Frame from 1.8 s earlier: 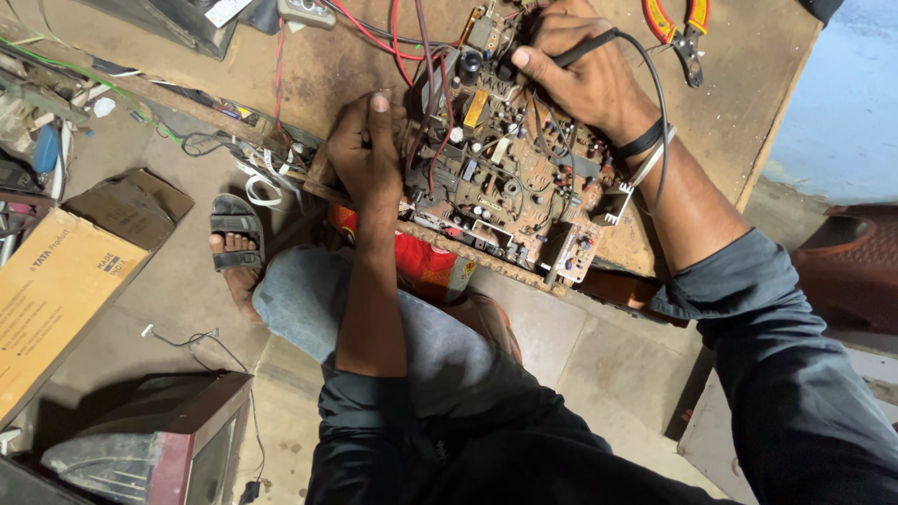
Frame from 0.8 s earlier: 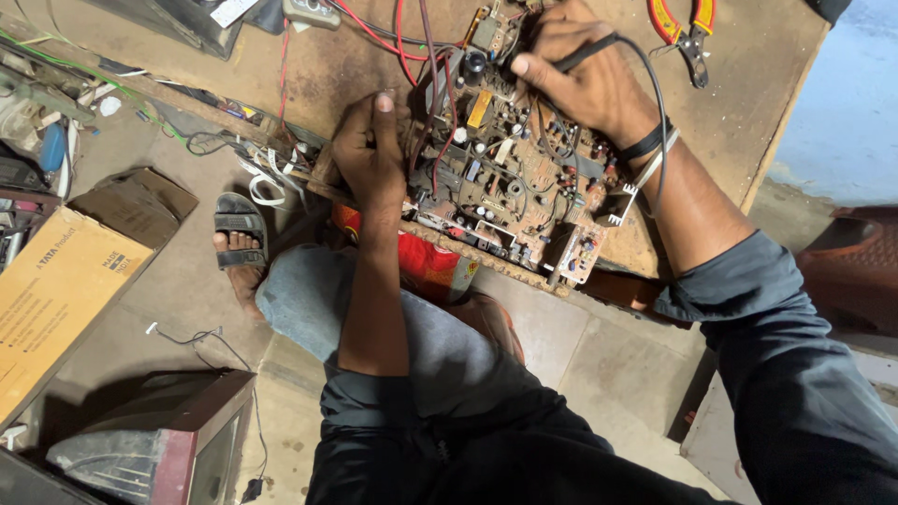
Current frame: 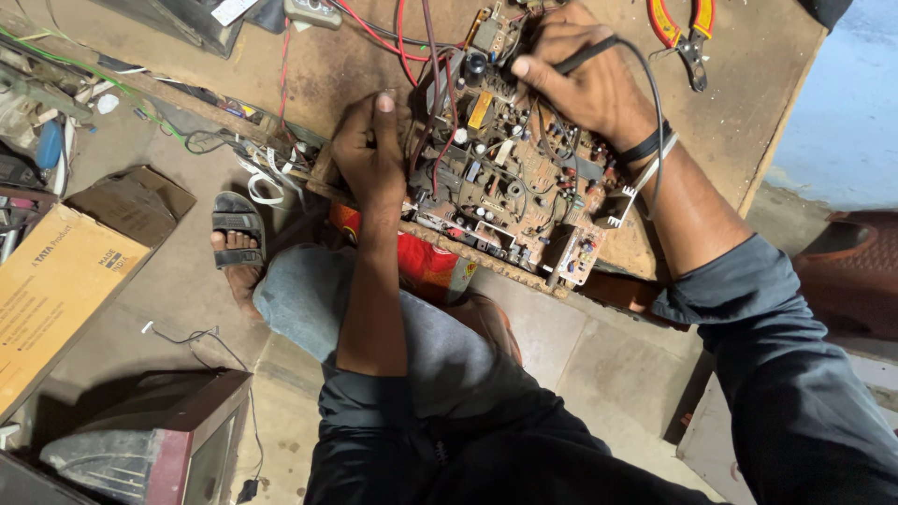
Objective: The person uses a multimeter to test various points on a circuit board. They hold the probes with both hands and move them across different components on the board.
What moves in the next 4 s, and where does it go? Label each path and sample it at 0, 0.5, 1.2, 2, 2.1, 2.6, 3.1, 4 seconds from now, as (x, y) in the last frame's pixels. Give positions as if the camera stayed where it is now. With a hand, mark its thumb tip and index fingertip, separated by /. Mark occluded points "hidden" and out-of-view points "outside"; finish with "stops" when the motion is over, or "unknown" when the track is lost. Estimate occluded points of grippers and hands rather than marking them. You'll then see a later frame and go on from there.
right hand: (516, 69)/(560, 79) (511, 72)/(549, 80) (514, 66)/(553, 76) (512, 68)/(548, 78) (512, 73)/(545, 77) (531, 43)/(560, 70) (529, 52)/(561, 82) (531, 44)/(553, 72)

